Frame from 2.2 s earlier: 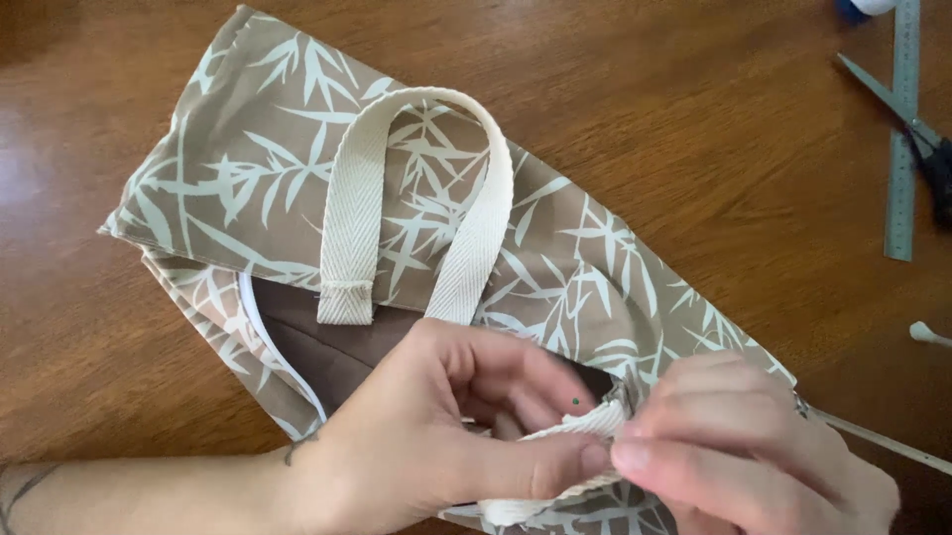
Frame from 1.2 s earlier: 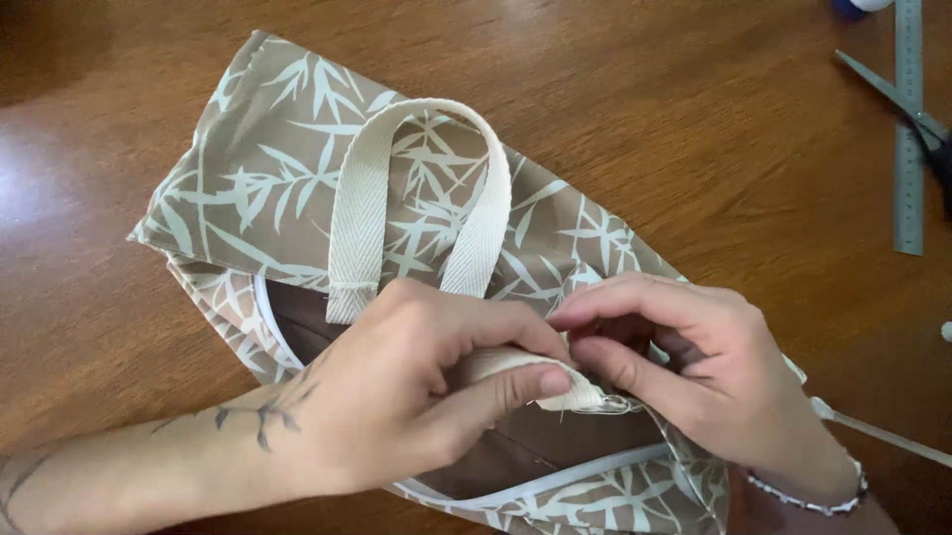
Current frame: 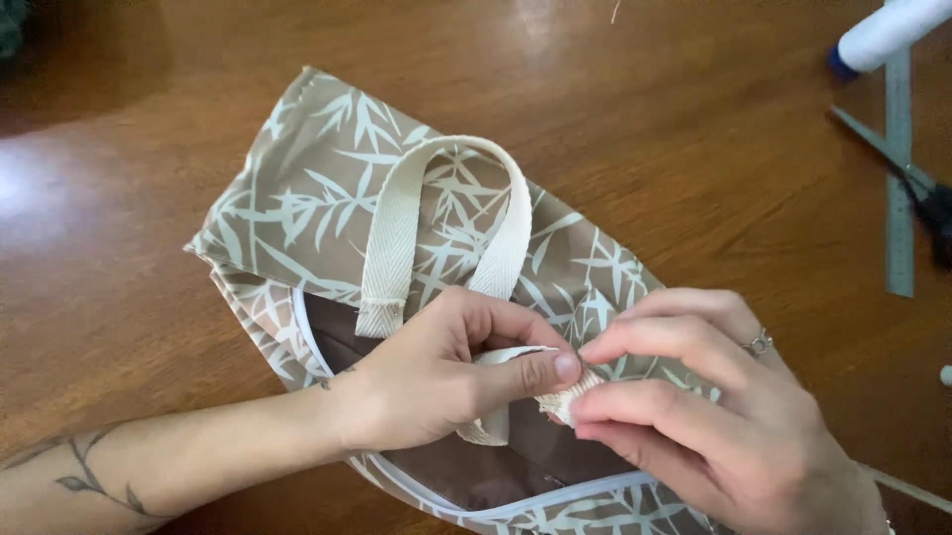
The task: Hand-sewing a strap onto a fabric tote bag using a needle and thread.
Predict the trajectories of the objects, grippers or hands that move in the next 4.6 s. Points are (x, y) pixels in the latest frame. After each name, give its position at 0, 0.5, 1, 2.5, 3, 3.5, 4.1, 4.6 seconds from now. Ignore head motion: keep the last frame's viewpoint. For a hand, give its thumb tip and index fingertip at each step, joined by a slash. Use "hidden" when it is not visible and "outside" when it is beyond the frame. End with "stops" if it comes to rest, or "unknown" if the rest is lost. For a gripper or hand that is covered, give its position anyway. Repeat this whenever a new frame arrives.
leaf-print fabric tote bag: (461, 320) (493, 334) (503, 311) (478, 290) (472, 288) (467, 274) (458, 263) (461, 263)
cream webbing strap: (503, 260) (506, 255) (508, 249) (505, 251) (505, 249) (503, 242) stops
sewing needle with thread: (577, 389) (776, 234) outside (595, 196) stops
left hand: (577, 369)/(582, 391) (570, 343)/(563, 368) (570, 346)/(563, 367) (570, 343)/(571, 362) (570, 343)/(568, 363) (581, 366)/(579, 347) (573, 372)/(590, 332) (575, 359)/(591, 323)
right hand: (584, 425)/(585, 401) (803, 227)/(781, 250) outside (694, 286)/(698, 312) (661, 220)/(662, 257) (659, 193)/(654, 225) (782, 209)/(819, 218) (633, 349)/(653, 304)

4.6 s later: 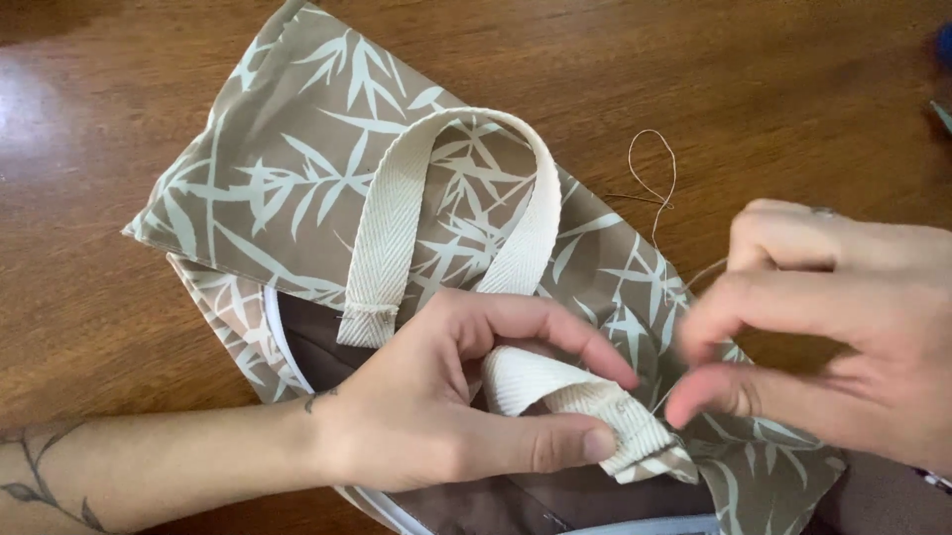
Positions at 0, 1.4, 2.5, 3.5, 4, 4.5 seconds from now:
leaf-print fabric tote bag: (469, 290) (497, 316) (529, 319) (496, 321) (497, 295) (509, 288)
cream webbing strap: (521, 260) (535, 251) (543, 268) (541, 232) (539, 252) (537, 253)
sewing needle with thread: (637, 199) (637, 199) (686, 177) (723, 266) (786, 147) outside
left hand: (606, 445)/(627, 385) (601, 414)/(598, 371) (636, 508)/(626, 467) (587, 350)/(578, 331) (579, 349)/(609, 369) (586, 443)/(588, 397)
right hand: (677, 424)/(705, 360) (646, 370)/(778, 372) (668, 172)/(672, 169) (738, 273)/(721, 265) (776, 174)/(767, 153) (950, 91)/outside

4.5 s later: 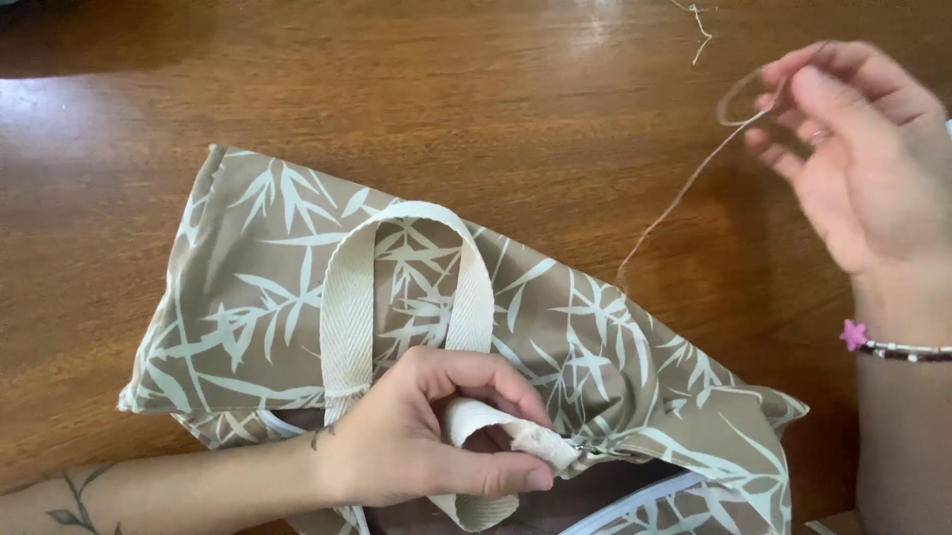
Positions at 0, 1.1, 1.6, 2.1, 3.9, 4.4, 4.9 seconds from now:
leaf-print fabric tote bag: (454, 357) (421, 336) (418, 334) (425, 338) (420, 359) (435, 388) (430, 391)
cream webbing strap: (472, 320) (468, 327) (463, 342) (469, 345) (463, 326) (466, 365) (463, 368)
sewing needle with thread: (788, 74) (553, 361) (595, 454) (593, 462) (638, 512) outside (622, 532)
left hand: (541, 481)/(540, 436) (518, 458)/(531, 448) (494, 468)/(483, 476) (493, 457)/(451, 480) (539, 466)/(542, 488) (559, 516)/(576, 530) (558, 512)/(572, 531)
right hand: (797, 84)/(798, 73) (586, 367)/(565, 356) (561, 476)/(599, 456) (632, 516)/(607, 462) outside/(619, 518) (648, 534)/(641, 526) outside/(642, 532)

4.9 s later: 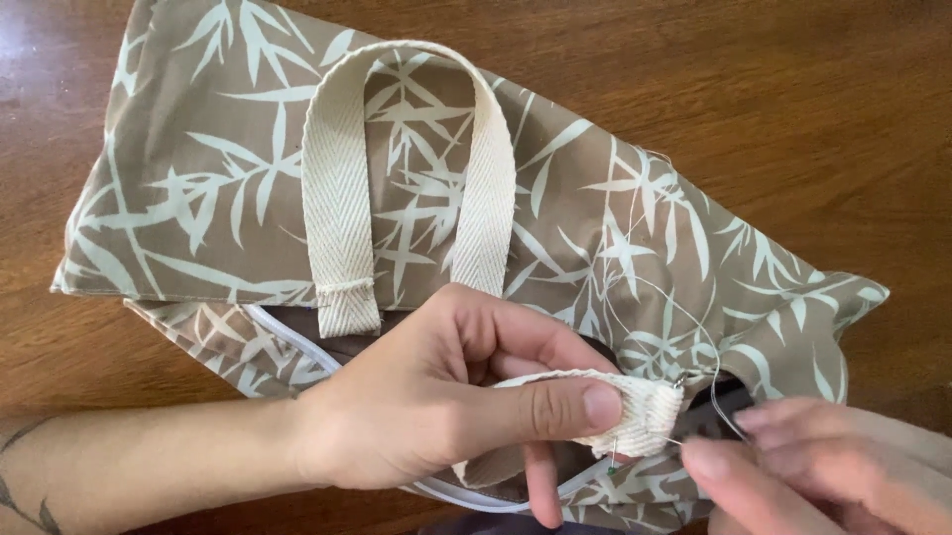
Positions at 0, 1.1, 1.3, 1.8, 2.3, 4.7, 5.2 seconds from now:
leaf-print fabric tote bag: (439, 267) (439, 267) (441, 267) (441, 268) (442, 270) (473, 271) (497, 301)
cream webbing strap: (482, 238) (478, 244) (479, 244) (479, 246) (480, 248) (435, 263) (463, 284)
sewing needle with thread: (677, 443) (698, 469) (698, 467) (696, 463) (690, 459) (634, 479) (694, 488)
left hand: (613, 406)/(626, 433) (613, 424)/(628, 436) (615, 423)/(630, 435) (609, 421)/(627, 431) (613, 421)/(628, 432) (558, 456)/(587, 494) (587, 483)/(611, 496)
right hand: (705, 462)/(699, 443) (736, 480)/(750, 494) (744, 459)/(742, 494) (752, 464)/(747, 494) (752, 463)/(746, 487) (630, 495)/(615, 471) (691, 488)/(713, 470)

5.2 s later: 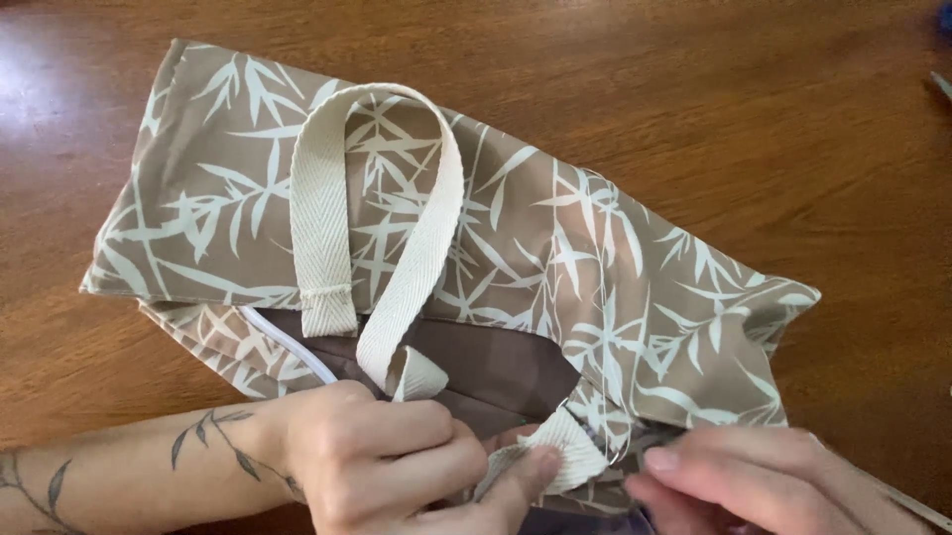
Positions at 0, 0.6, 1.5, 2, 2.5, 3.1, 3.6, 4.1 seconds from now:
leaf-print fabric tote bag: (446, 290) (412, 309) (397, 275) (397, 278) (398, 278) (401, 278) (402, 276) (406, 272)
sewing needle with thread: (637, 464) (626, 332) (554, 377) (558, 375) (561, 376) (551, 382) (504, 370) (518, 388)
left hand: (522, 443)/(543, 456) (533, 528)/(487, 435) (523, 439)/(528, 439) (521, 439)/(526, 439) (521, 435)/(521, 435) (518, 425)/(506, 437) (509, 490)/(490, 363) (499, 444)/(459, 462)
right hand: (637, 467)/(649, 444) (600, 367)/(599, 367) (528, 380)/(579, 383) (535, 363)/(583, 382) (543, 379)/(580, 387) (577, 369)/(557, 375) (537, 392)/(537, 406) (555, 429)/(545, 431)

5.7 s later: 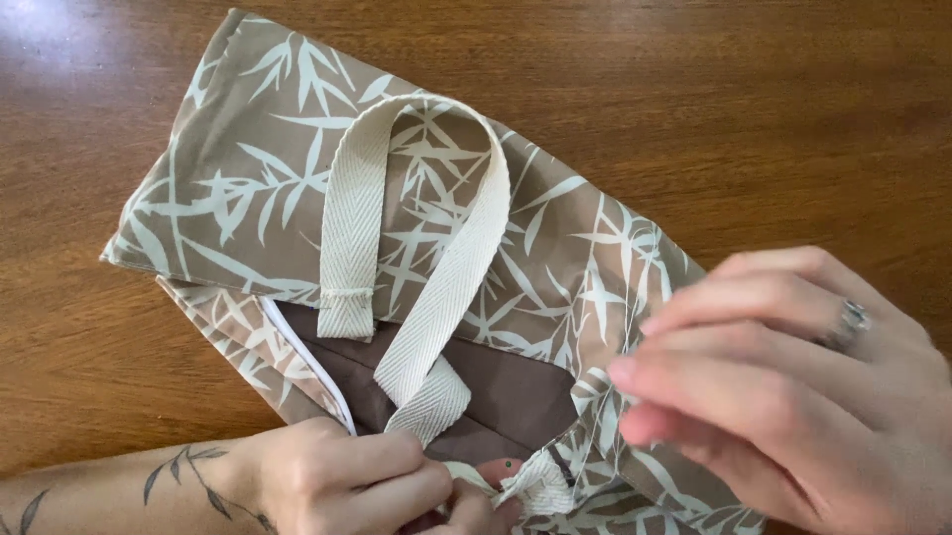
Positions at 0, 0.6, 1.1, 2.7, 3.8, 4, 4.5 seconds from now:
leaf-print fabric tote bag: (439, 297) (452, 303) (451, 307) (462, 312) (470, 317) (465, 309) (441, 311)
cream webbing strap: (449, 290) (451, 288) (453, 291) (460, 275) (475, 270) (471, 273) (459, 266)
sewing needle with thread: (622, 394) (619, 483) (551, 457) (790, 197) (718, 489) (641, 470) (672, 445)
left hand: (502, 453)/(443, 492) (517, 472)/(520, 457) (534, 455)/(551, 435) (527, 407)/(533, 388) (534, 405)/(534, 389) (541, 423)/(540, 401) (546, 415)/(544, 395)
right hand: (620, 413)/(611, 357) outside (556, 486)/(546, 476) (863, 161)/(858, 145) (773, 492)/(733, 469) (696, 490)/(690, 483) (696, 449)/(681, 433)

